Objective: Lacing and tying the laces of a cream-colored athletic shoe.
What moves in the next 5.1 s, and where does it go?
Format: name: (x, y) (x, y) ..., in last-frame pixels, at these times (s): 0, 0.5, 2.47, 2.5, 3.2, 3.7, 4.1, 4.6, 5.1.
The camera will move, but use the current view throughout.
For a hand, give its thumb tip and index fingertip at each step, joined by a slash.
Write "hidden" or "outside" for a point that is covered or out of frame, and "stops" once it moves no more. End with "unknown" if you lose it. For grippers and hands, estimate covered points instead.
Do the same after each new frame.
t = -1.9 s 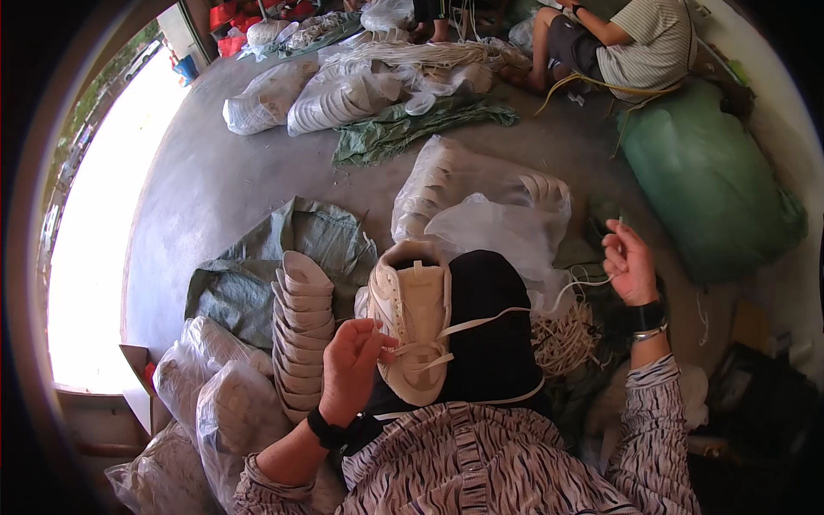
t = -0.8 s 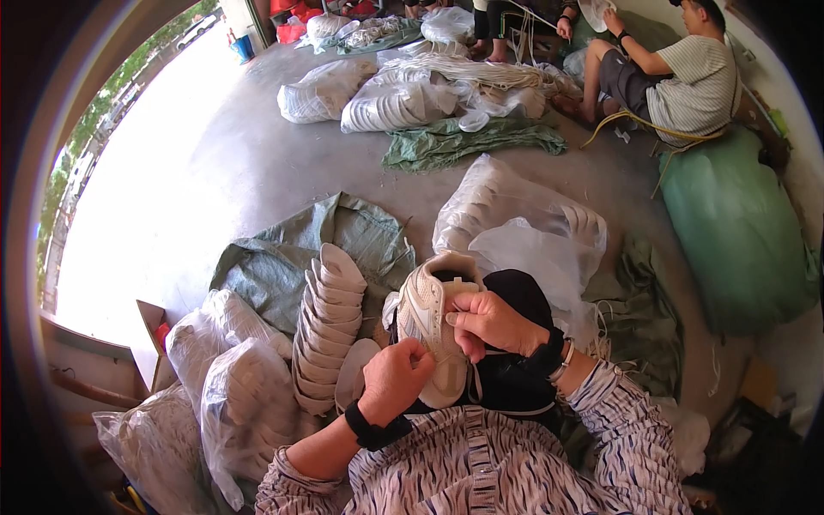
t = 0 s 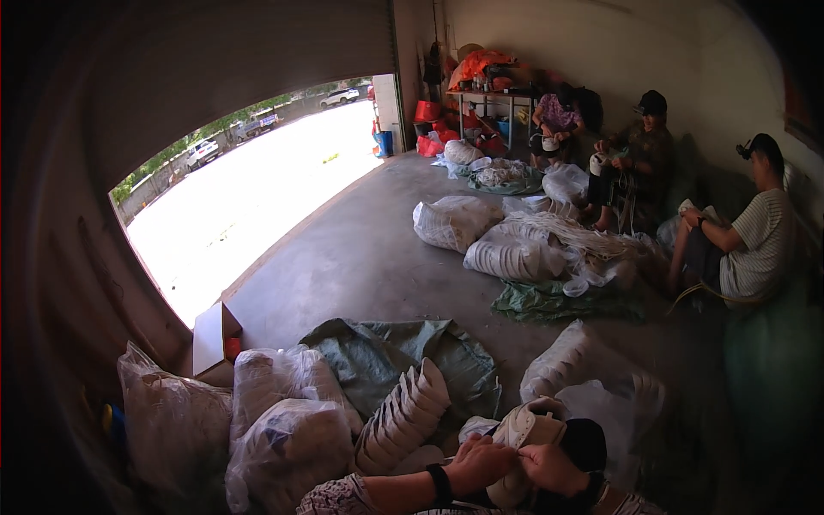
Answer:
cream shoelace: (518, 453) hidden (571, 449) (580, 443) (665, 440) (578, 457) (533, 459) (528, 456) (537, 470)
left hand: (508, 465)/(505, 460) (515, 458)/(522, 448) (510, 491)/(528, 437) (510, 491)/(527, 437) (590, 457)/(595, 461) (563, 460)/(562, 464) (503, 461)/(508, 451) (502, 470)/(500, 462) (514, 472)/(520, 464)
right hand: (515, 458)/(513, 464) (524, 464)/(528, 463) (685, 322)/(672, 331) (705, 307)/(695, 313) unknown

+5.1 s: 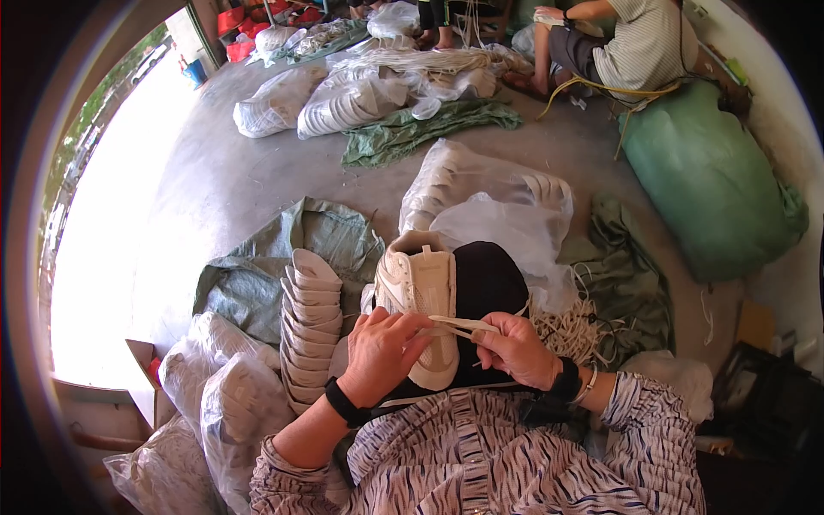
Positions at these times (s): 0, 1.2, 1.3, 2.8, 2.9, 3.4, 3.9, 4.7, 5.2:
cream shoelace: (451, 324) (431, 305) (433, 296) (426, 294) (430, 263) (431, 297) (436, 278) stops
left hand: (425, 338)/(426, 325) (430, 359)/(429, 320) (421, 363)/(412, 315) (432, 389)/(430, 363) (425, 384)/(420, 365) (425, 380)/(425, 365) (421, 385)/(442, 366) stops
right hand: (473, 333)/(472, 337) (418, 261)/(417, 260) (434, 278)/(428, 277) (413, 252)/(409, 248) (399, 192)/(397, 183) (407, 280)/(411, 273) (437, 343)/(433, 335) (441, 336)/(446, 326) (441, 328)/(446, 322)

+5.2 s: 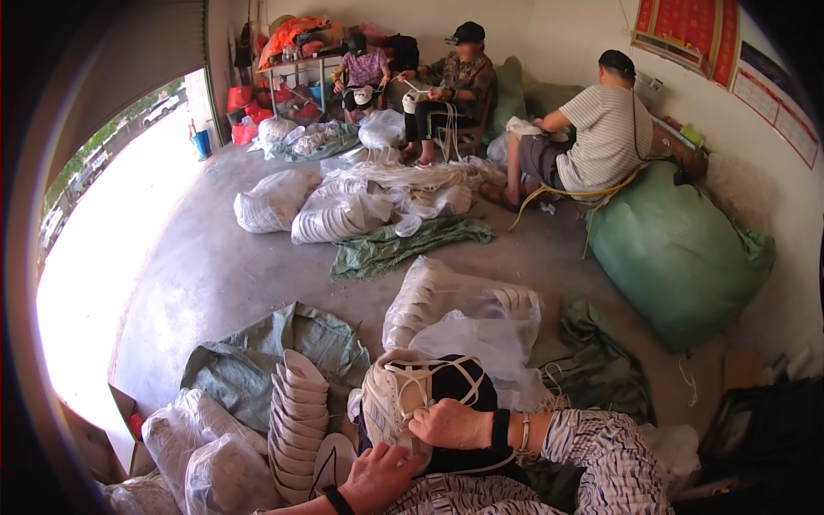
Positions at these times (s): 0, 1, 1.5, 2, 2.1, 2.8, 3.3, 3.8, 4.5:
cream shoelace: (422, 386) (415, 400) (416, 389) (390, 413) (397, 414) (396, 406) (417, 424) stops
left hand: (409, 474)/(424, 459) (388, 405)/(389, 398) (408, 417)/(405, 418) (205, 368)/(211, 371) (170, 381)/(172, 385) (351, 389)/(360, 398) (384, 425)/(381, 433) stops
right hand: (423, 427)/(427, 423) (436, 375)/(425, 366) (441, 405)/(426, 392) (615, 363)/(610, 362) (660, 380)/(658, 384) (429, 378)/(429, 368) (538, 394)/(533, 403) (497, 372)/(487, 357) (461, 370)/(457, 360)

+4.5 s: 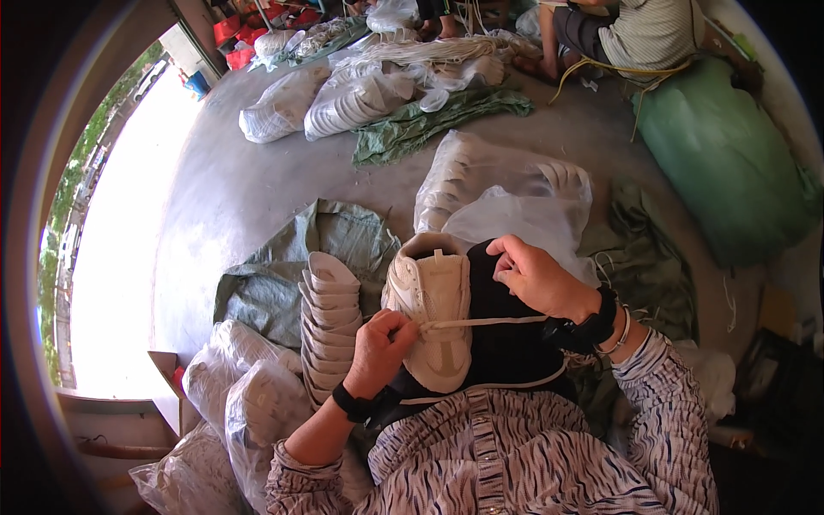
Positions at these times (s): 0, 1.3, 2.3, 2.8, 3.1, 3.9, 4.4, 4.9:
cream athletic shoe: (431, 312) (429, 311) (444, 307) (449, 304) (441, 305) (437, 298) (444, 301) (437, 303)
cream shoelace: (448, 323) (448, 329) (440, 328) (417, 334) (412, 337) hidden hidden (419, 321)
left hand: (412, 327)/(405, 335) (415, 325)/(408, 329) (422, 329)/(420, 306) (426, 318)/(440, 296) (434, 310)/(449, 280) (473, 300)/(466, 287) (471, 314)/(467, 281) (407, 257)/(404, 255)
right hand: (503, 259)/(497, 246) (476, 319)/(485, 314) (476, 325)/(476, 321) (479, 320)/(466, 302) (474, 318)/(466, 304) (479, 322)/(470, 310) (482, 315)/(481, 307) (473, 323)/(466, 312)

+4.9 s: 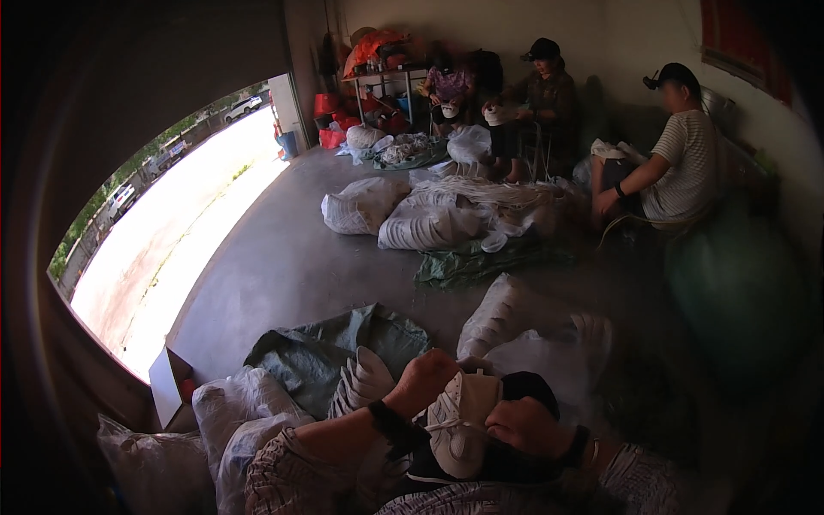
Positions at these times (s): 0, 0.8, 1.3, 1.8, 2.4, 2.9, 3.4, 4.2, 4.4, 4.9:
cream shoelace: (451, 422) (458, 422) (468, 427) (473, 424) (474, 422) (473, 425) (476, 421) (464, 428) (464, 420) (463, 417)
left hand: (455, 372)/(451, 370) (220, 346)/(224, 349) (429, 433)/(446, 423) (451, 417)/(458, 410) (448, 421)/(457, 409) (455, 419)/(456, 415) (454, 419)/(458, 414) (433, 432)/(426, 428) (431, 406)/(430, 407) (402, 363)/(411, 363)
right hand: (494, 433)/(490, 424) (711, 369)/(706, 371) (497, 467)/(499, 463) (496, 413)/(499, 412) (500, 417)/(500, 420) (495, 422)/(497, 423) (504, 418)/(506, 420) (492, 451)/(494, 449) (507, 421)/(510, 419) (494, 441)/(498, 440)

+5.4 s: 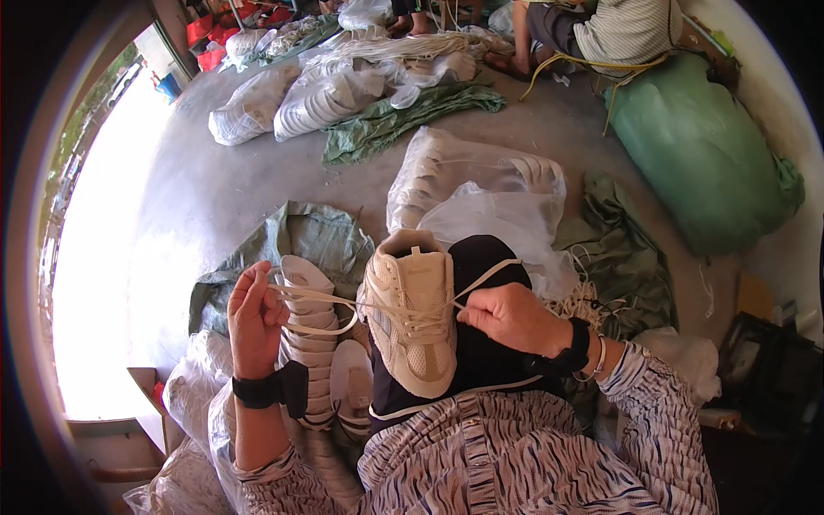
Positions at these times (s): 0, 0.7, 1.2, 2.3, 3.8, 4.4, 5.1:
cream shoelace: (406, 313) (407, 315) (416, 320) (416, 324) (407, 326) (401, 325) (423, 309)
left hand: (254, 274)/(262, 264) (264, 280)/(273, 272) (328, 325)/(334, 320) (384, 330)/(388, 336) (420, 281)/(430, 261) (416, 276)/(423, 257) (198, 319)/(205, 306)
right hand: (463, 317)/(480, 319) (453, 285)/(458, 291) (550, 269)/(545, 274) (459, 320)/(462, 314) (433, 309)/(427, 290) (411, 293)/(399, 296) (659, 206)/(649, 211)

